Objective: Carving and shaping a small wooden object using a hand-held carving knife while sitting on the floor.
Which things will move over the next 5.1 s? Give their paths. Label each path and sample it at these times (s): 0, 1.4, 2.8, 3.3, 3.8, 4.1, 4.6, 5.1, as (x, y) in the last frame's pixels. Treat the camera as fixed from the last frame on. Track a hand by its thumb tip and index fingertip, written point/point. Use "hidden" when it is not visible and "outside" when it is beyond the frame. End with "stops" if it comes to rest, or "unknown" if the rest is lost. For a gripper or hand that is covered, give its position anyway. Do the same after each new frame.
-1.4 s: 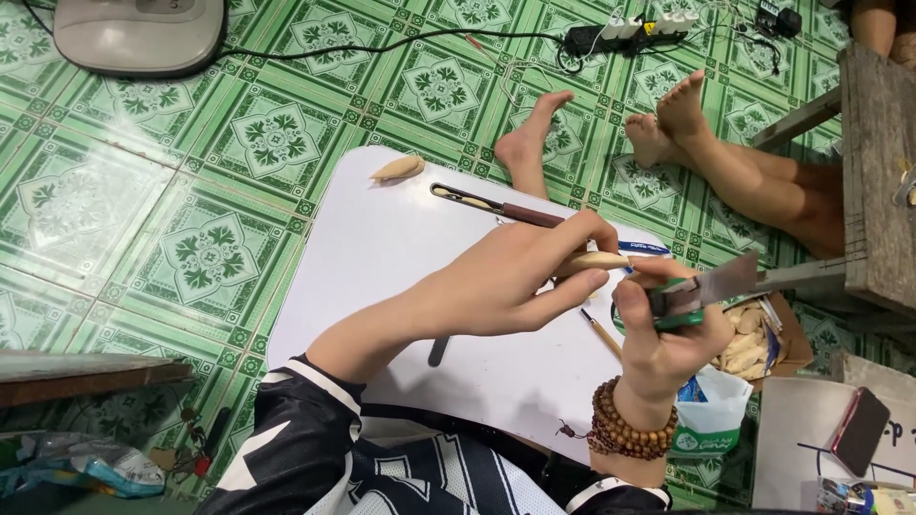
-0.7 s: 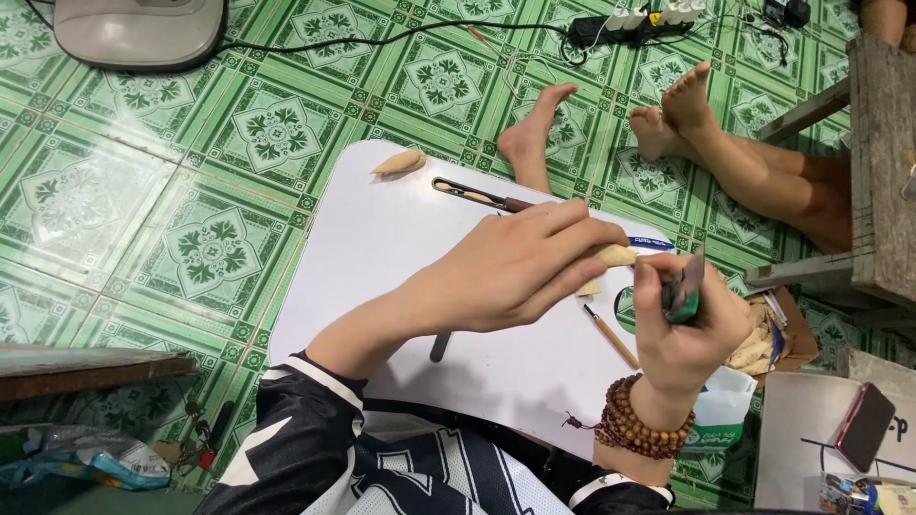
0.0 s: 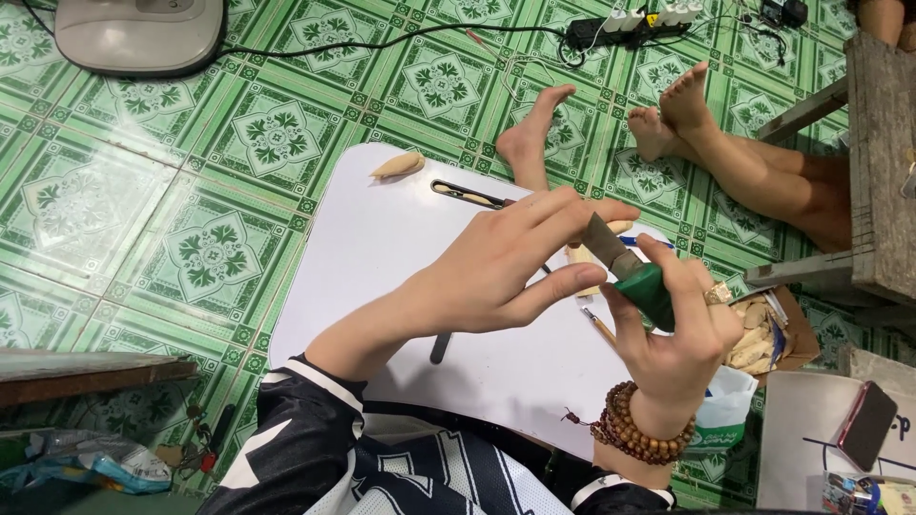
green-handled utility knife: (634, 273) (630, 277) (628, 271) (651, 265) (624, 266) (630, 266) (683, 251) (623, 257)
small tapered wooden carving: (607, 233) (609, 232) (608, 236) (582, 235) (598, 215) (613, 232) (573, 209) (610, 217)
left hand: (599, 272)/(629, 215) (595, 272)/(632, 197) (604, 273)/(614, 230) (608, 250)/(587, 227) (602, 268)/(627, 197) (606, 261)/(624, 225) (591, 225)/(592, 206) (607, 253)/(635, 200)
right hand: (610, 285)/(649, 242) (608, 300)/(654, 248) (612, 295)/(651, 236) (628, 281)/(686, 240) (605, 286)/(647, 234) (609, 287)/(658, 236) (653, 265)/(696, 228) (603, 275)/(646, 227)

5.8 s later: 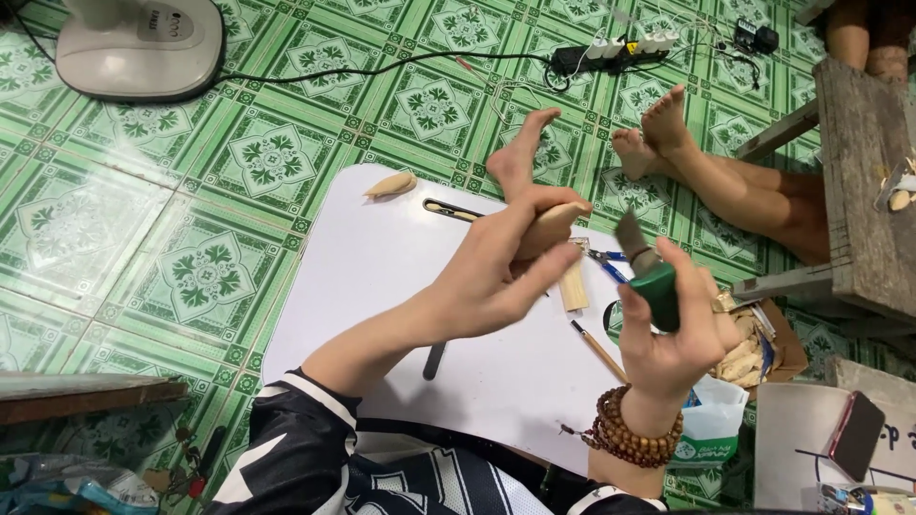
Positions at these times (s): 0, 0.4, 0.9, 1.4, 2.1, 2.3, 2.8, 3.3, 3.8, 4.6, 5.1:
green-handled utility knife: (650, 272) (603, 277) (672, 272) (619, 272) (597, 275) (587, 279) (586, 276) (591, 274) (599, 279) (614, 272) (601, 267)
small tapered wooden carving: (552, 222) (572, 240) (553, 234) (553, 237) (559, 225) (552, 226) (555, 224) (559, 235) (565, 240) (584, 234) (585, 226)
left hand: (575, 250)/(583, 215) (588, 284)/(577, 249) (584, 262)/(565, 244) (561, 244)/(582, 241) (539, 247)/(574, 223) (545, 250)/(570, 216) (554, 272)/(577, 213) (571, 270)/(592, 234) (585, 273)/(588, 247) (605, 277)/(564, 247) (586, 265)/(586, 223)
right hand: (626, 290)/(663, 246) (590, 299)/(627, 248) (647, 291)/(686, 245) (600, 288)/(629, 241) (587, 293)/(613, 252) (577, 303)/(609, 254) (579, 298)/(612, 249) (591, 291)/(624, 246) (593, 296)/(628, 252) (590, 287)/(644, 250) (580, 281)/(627, 240)

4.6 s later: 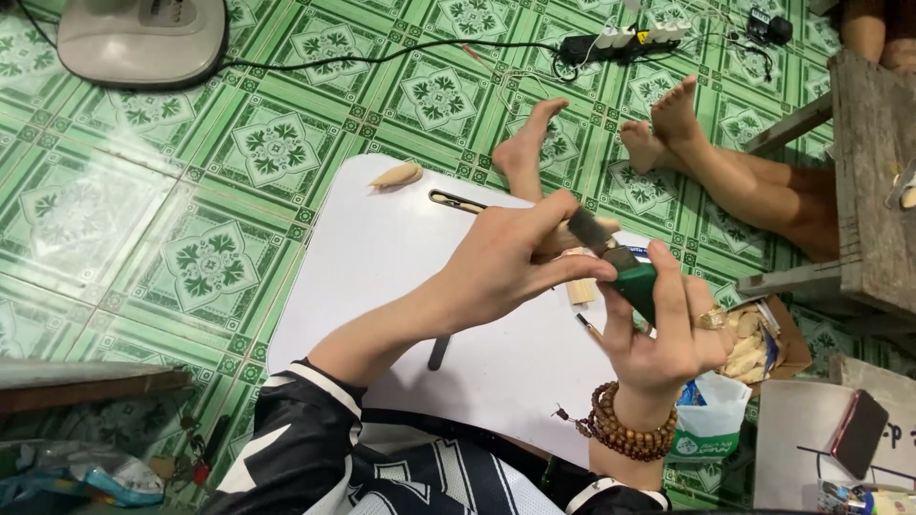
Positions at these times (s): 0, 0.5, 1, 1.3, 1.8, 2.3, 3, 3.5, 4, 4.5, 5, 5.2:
green-handled utility knife: (624, 266) (610, 261) (603, 251) (591, 257) (666, 280) (612, 272) (595, 273) (616, 270) (602, 271) (602, 265) (618, 257) (608, 257)
small tapered wooden carving: (595, 227) (597, 220) (587, 215) (561, 181) (571, 204) (581, 231) (601, 229) (589, 226) (599, 219) (610, 214) (620, 216) (616, 204)
left hand: (616, 272)/(575, 240) (597, 259)/(598, 216) (608, 254)/(591, 222) (585, 246)/(582, 180) (563, 222)/(607, 187) (592, 256)/(595, 237) (584, 253)/(624, 224) (582, 252)/(618, 206) (571, 263)/(625, 206) (577, 264)/(607, 203) (594, 256)/(609, 207) (588, 254)/(613, 200)
right hand: (600, 281)/(656, 245) (589, 275)/(638, 234) (581, 269)/(636, 229) (575, 279)/(609, 231) (674, 302)/(652, 257) (624, 293)/(613, 253) (609, 284)/(593, 253) (632, 288)/(616, 261) (590, 291)/(622, 246) (586, 284)/(622, 241) (598, 277)/(652, 235) (591, 279)/(631, 231)

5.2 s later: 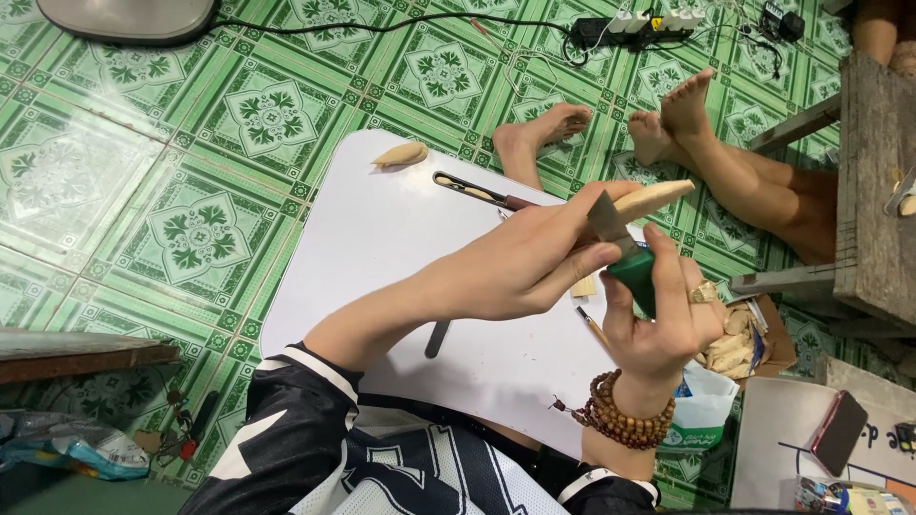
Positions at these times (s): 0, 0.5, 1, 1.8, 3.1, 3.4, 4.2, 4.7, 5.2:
green-handled utility knife: (628, 256) (637, 255) (686, 253) (662, 263) (635, 269) (626, 272) (623, 284) (625, 274) (653, 272)
small tapered wooden carving: (646, 202) (649, 212) (621, 215) (613, 205) (603, 220) (606, 229) (599, 244) (608, 233) (593, 243)
left hand: (613, 253)/(641, 197) (615, 250)/(641, 200) (625, 239)/(640, 203) (609, 225)/(632, 196) (593, 243)/(635, 209) (615, 274)/(624, 232) (613, 294)/(570, 255) (611, 283)/(592, 250) (634, 278)/(580, 250)
right hand: (610, 279)/(654, 229) (618, 274)/(673, 229) (660, 268)/(718, 228) (649, 285)/(680, 235) (617, 287)/(660, 241) (612, 293)/(654, 247) (615, 305)/(651, 250) (616, 296)/(656, 250) (635, 297)/(688, 247)

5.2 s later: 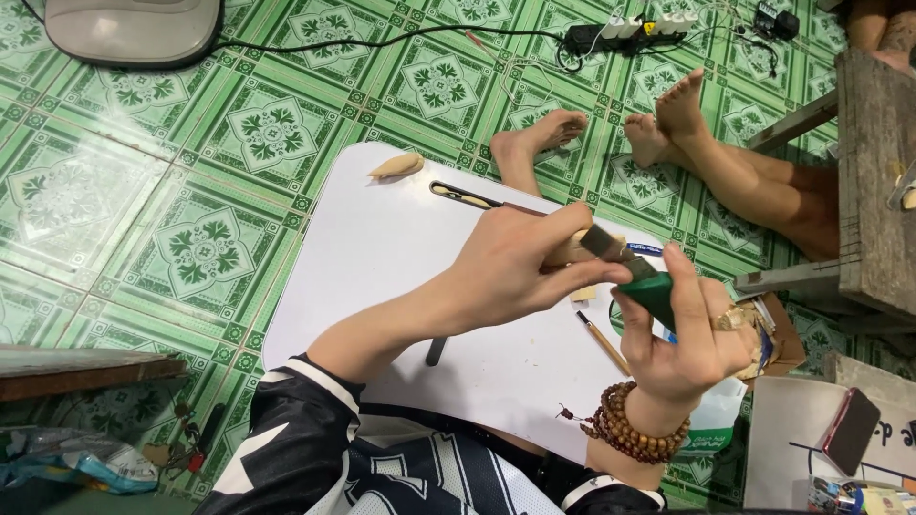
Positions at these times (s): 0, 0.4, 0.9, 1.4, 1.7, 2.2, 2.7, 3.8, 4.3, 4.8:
green-handled utility knife: (640, 273) (688, 274) (620, 271) (622, 279) (623, 278) (620, 276) (663, 279) (626, 272) (620, 278) (632, 282)
small tapered wooden carving: (577, 246) (566, 240) (602, 231) (618, 237) (615, 238) (621, 233) (592, 245) (613, 237) (616, 226) (623, 247)
left hand: (618, 278)/(565, 253) (609, 268)/(543, 252) (601, 273)/(618, 231) (608, 278)/(620, 224) (609, 276)/(612, 229) (615, 273)/(632, 210) (615, 272)/(605, 236) (612, 271)/(609, 222) (595, 266)/(643, 202) (611, 280)/(622, 232)
right hand: (622, 298)/(673, 248) (666, 281)/(723, 250) (604, 295)/(645, 243) (606, 305)/(648, 251) (607, 305)/(653, 252) (590, 299)/(639, 246) (626, 287)/(689, 249) (610, 297)/(652, 248) (594, 301)/(636, 247) (610, 303)/(658, 257)

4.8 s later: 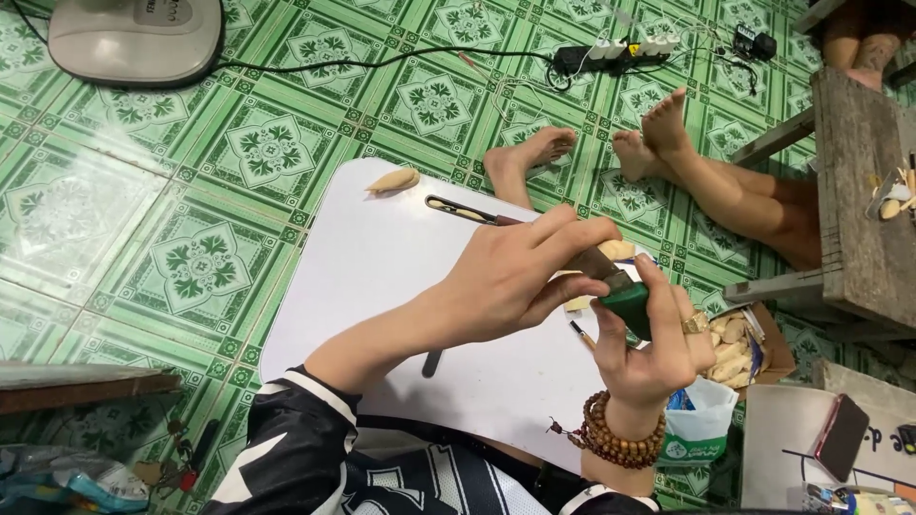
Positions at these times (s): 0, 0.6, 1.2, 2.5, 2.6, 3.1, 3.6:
green-handled utility knife: (620, 286) (676, 265) (668, 270) (633, 255) (632, 252) (668, 231) (535, 314)
small tapered wooden carving: (610, 252) (586, 255) (578, 257) (572, 199) (581, 202) (572, 227) (576, 238)
left hand: (599, 283)/(608, 238) (604, 273)/(604, 245) (587, 268)/(590, 247) (570, 197)/(606, 202) (574, 204)/(616, 194) (586, 224)/(603, 227) (610, 251)/(616, 249)
right hand: (599, 306)/(644, 262) (656, 283)/(676, 251) (652, 293)/(664, 257) (618, 271)/(629, 231) (616, 267)/(630, 231) (656, 248)/(666, 219) (527, 321)/(550, 330)

